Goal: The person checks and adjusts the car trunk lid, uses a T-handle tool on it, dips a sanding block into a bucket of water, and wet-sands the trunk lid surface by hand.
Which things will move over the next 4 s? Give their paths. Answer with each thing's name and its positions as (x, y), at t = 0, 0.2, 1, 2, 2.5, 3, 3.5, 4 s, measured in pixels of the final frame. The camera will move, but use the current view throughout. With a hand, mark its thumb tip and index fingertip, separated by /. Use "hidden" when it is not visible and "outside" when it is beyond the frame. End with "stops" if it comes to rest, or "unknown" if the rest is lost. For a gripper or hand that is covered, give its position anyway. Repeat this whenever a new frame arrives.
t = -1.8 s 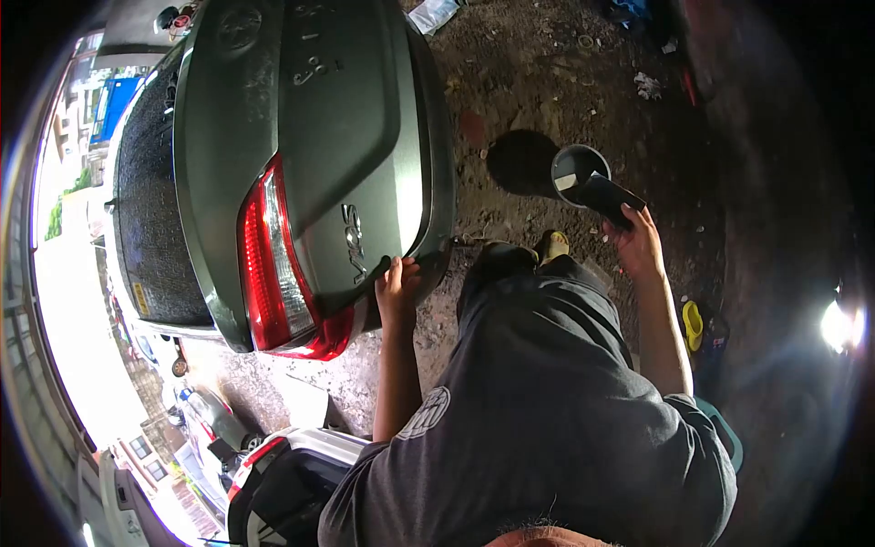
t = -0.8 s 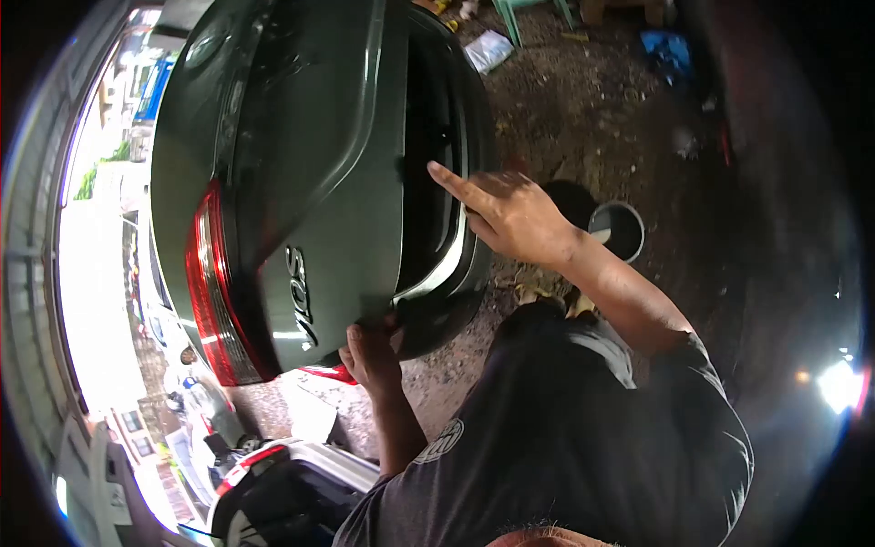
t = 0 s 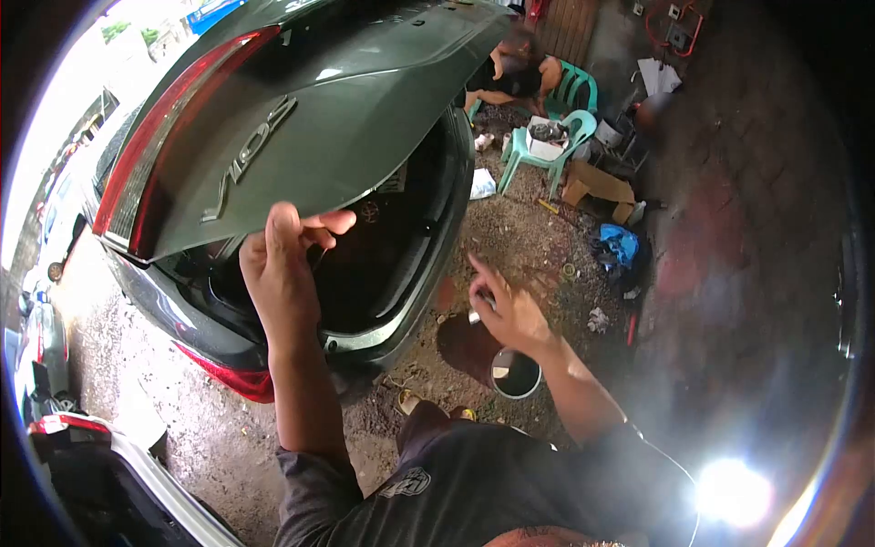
gray-green car trunk lid: (308, 89) (287, 64) (305, 7) (269, 17) (264, 35) (260, 23) (275, 24) (317, 31)
black sanding block: (483, 305) (487, 336) (504, 371) (525, 370) (521, 383) (507, 386) (505, 312) hidden
left hand: (267, 204)/(326, 214) (212, 153)/(280, 159) (164, 124)/(228, 118) (465, 24)/outside (479, 17)/outside (410, 81)/outside (195, 151)/(168, 99) (222, 188)/(218, 149)
right hand: (479, 300)/(477, 255) (486, 332)/(486, 292) (500, 370)/(506, 337) (522, 367)/(529, 337) (516, 381)/(521, 349) (502, 382)/(507, 352) (496, 306)/(490, 292) (496, 64)/(490, 12)

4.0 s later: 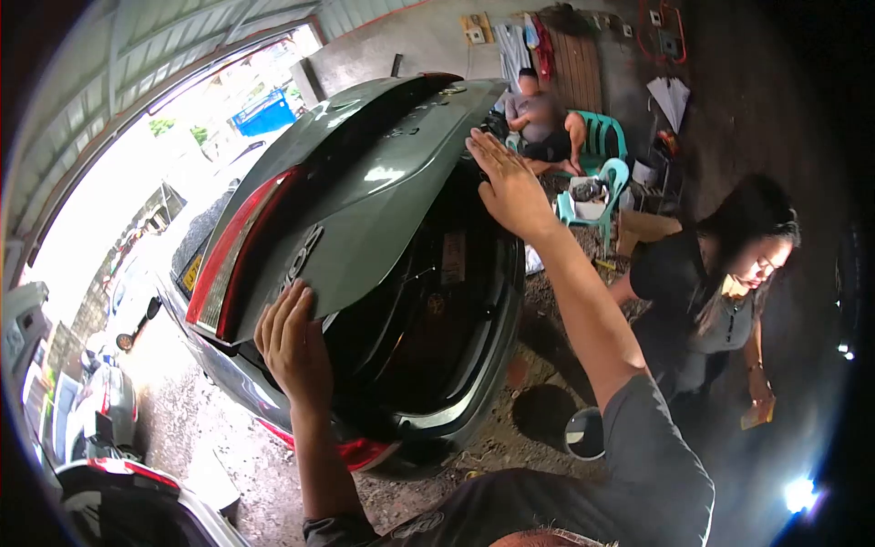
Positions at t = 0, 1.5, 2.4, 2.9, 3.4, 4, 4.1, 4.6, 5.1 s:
gray-green car trunk lid: (355, 171) (389, 200) (450, 267) (437, 274) (448, 267) (460, 262) stops
black sanding block: hidden hidden hidden (584, 487) (613, 464) (580, 294) (576, 286) (540, 235) (501, 233)
left hand: (313, 316)/(308, 293) (380, 358)/(371, 336) (500, 401)/(509, 403) (489, 402)/(487, 403) (482, 403)/(490, 410) (548, 323)/(549, 326) (553, 297)/(553, 298) (535, 232)/(534, 236) (514, 227)/(492, 239)
right hand: (493, 184)/(474, 143) (474, 341)/(457, 308) (529, 427)/(527, 403) (591, 476)/(591, 481) (621, 458)/(621, 458) (591, 290)/(583, 284) (584, 277)/(574, 273) (543, 228)/(536, 232) (522, 176)/(521, 184)

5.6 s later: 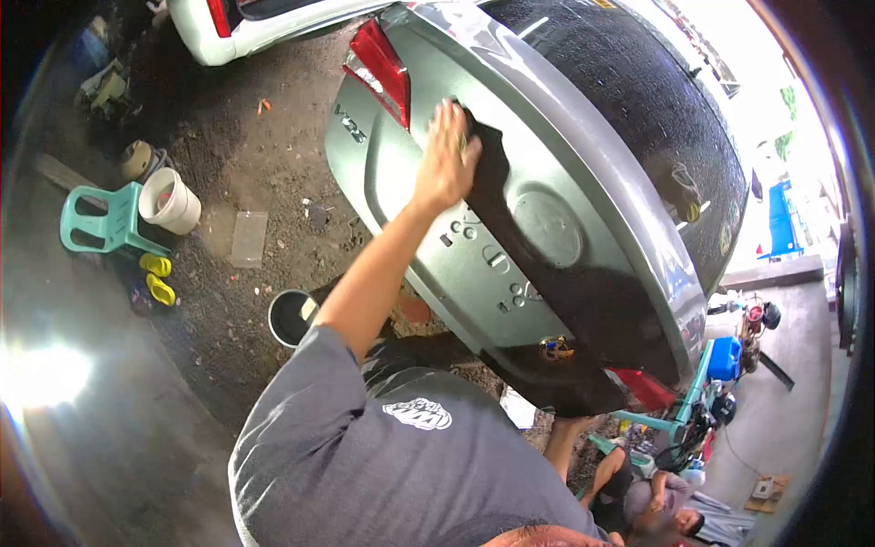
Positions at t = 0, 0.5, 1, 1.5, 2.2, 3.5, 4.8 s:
gray-green car trunk lid: (517, 239) (526, 248) (518, 251) (518, 251) (518, 251) (497, 228) (520, 237)
black sanding block: (455, 126) (462, 153) (513, 364) (596, 459) (582, 438) (587, 432) (590, 431)
left hand: (479, 148)/(460, 110) (492, 187)/(471, 142) (507, 359)/(513, 350) (451, 215)/(446, 207) (458, 113)/(433, 93) unknown
right hand: (594, 397)/(584, 393) (592, 403)/(584, 401) (516, 369)/(508, 347) (591, 455)/(592, 445) (585, 438)/(584, 426) (588, 433)/(586, 421) (594, 433)/(590, 417)

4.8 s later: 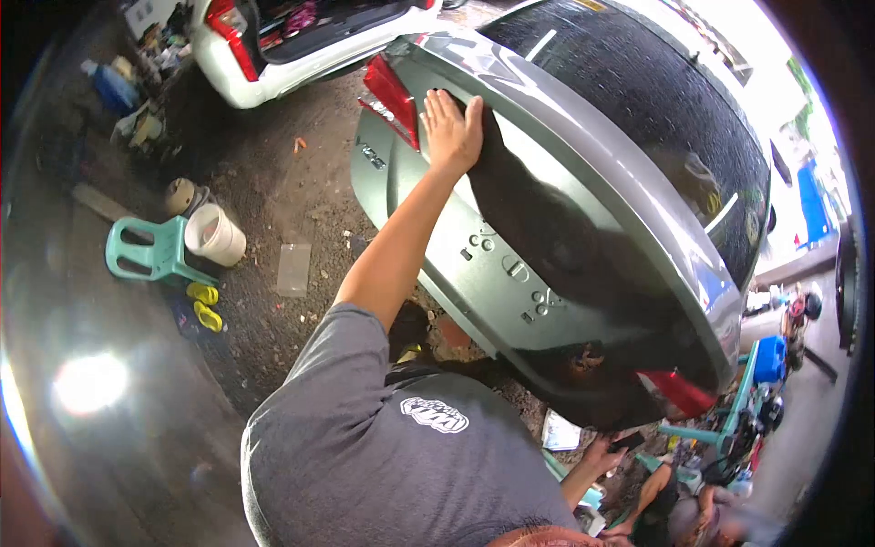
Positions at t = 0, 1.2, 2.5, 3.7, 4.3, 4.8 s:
gray-green car trunk lid: (536, 246) (599, 309) (599, 309) (545, 250) stops
black sanding block: (626, 443) (550, 453) (491, 447) (433, 298) (432, 302) (440, 303)
metal T-handle wrench: hidden hidden (579, 543) (580, 232) (395, 99) (386, 97)
left hand: (473, 109)/(436, 94) (547, 451)/(547, 443) (493, 455)/(485, 447) (425, 293)/(440, 301) (440, 297)/(446, 299) (447, 299)/(447, 302)
right hand: (630, 444)/(626, 428) (561, 519)/(556, 520) outside (584, 363)/(592, 324) (470, 131)/(428, 108) (466, 131)/(418, 106)

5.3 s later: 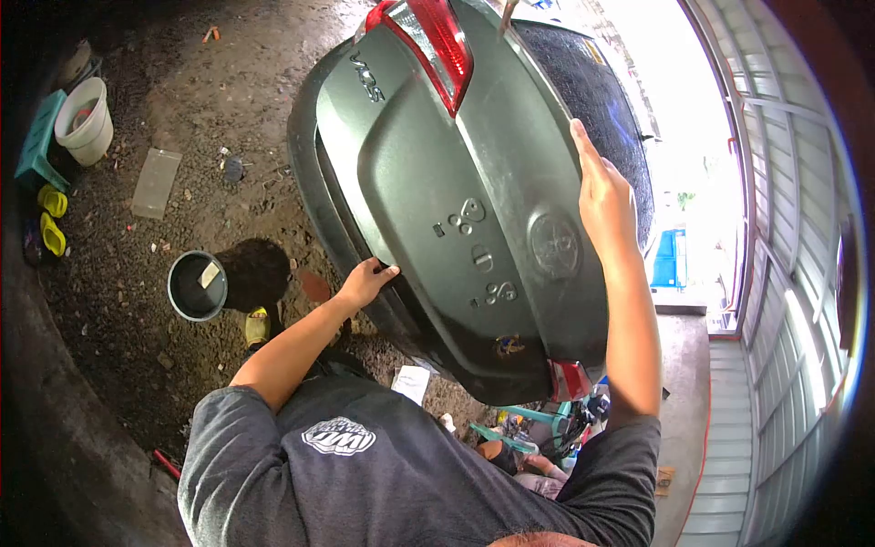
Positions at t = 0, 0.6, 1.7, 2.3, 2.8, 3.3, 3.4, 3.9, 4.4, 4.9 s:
black sanding block: (380, 268) (380, 269) (380, 268) (381, 268) (379, 268) (381, 269) (379, 268) (266, 297) (292, 333) (333, 395)
metal T-handle wrench: (544, 79) (546, 86) (532, 81) (527, 106) (543, 88) (538, 93) (537, 111) (449, 402) (410, 457) (382, 478)
left hand: (398, 270)/(381, 268) (397, 268)/(380, 270) (397, 270)/(380, 272) (397, 270)/(379, 272) (397, 271)/(379, 275) (397, 269)/(379, 271) (397, 270)/(376, 268) (273, 297)/(270, 293) (291, 337)/(287, 328) (331, 404)/(320, 397)
right hand: (588, 166)/(578, 125) (591, 165)/(582, 126) (574, 170)/(564, 128) (569, 178)/(560, 139) (580, 167)/(574, 128) (574, 176)/(569, 137) (566, 203)/(567, 161) (470, 435)/(472, 433) (410, 478)/(408, 482) (377, 489)/(375, 493)

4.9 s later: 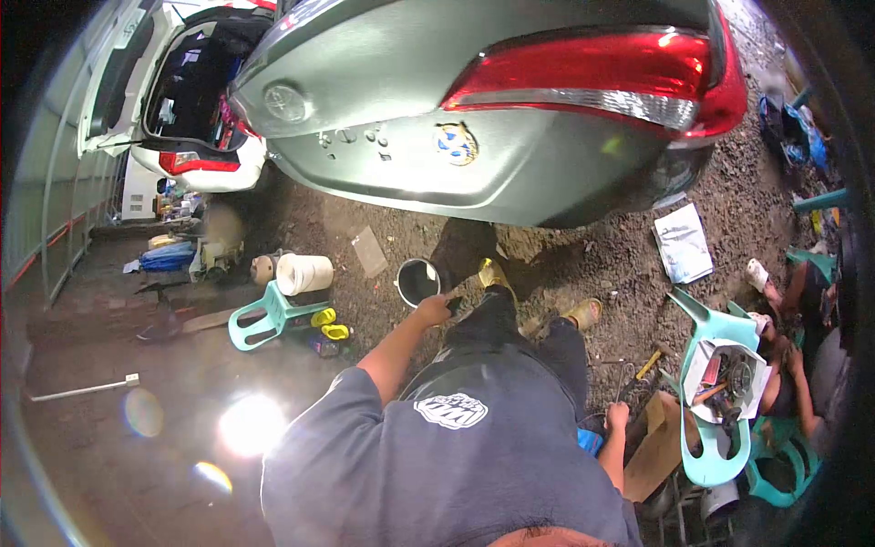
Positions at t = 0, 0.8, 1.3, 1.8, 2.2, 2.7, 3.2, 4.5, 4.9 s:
gray-green car trunk lid: (396, 123) (396, 123) (396, 123) (396, 123) (396, 123) (396, 123) (373, 94) (267, 137) (267, 137)
black sanding block: (453, 304) (461, 300) (467, 298) (548, 284) hidden hidden hidden (279, 174) (275, 161)
metal T-handle wrench: (619, 383) (691, 390) hidden hidden hidden hidden hidden hidden hidden
left hand: (447, 313)/(441, 311) (445, 322)/(454, 308) (467, 305)/(467, 288) (519, 285)/(533, 261) (255, 118)/(246, 119) (215, 95)/(226, 108) (219, 100)/(228, 114) (246, 205)/(283, 177) (264, 188)/(285, 158)
right hand: (610, 401)/(612, 407) (667, 401)/(661, 401) (697, 368)/(699, 374) (562, 277)/(548, 265) (693, 239)/(664, 203) (672, 213)/(643, 182) (666, 210)/(632, 172) (296, 177)/(303, 173) (353, 153)/(371, 138)

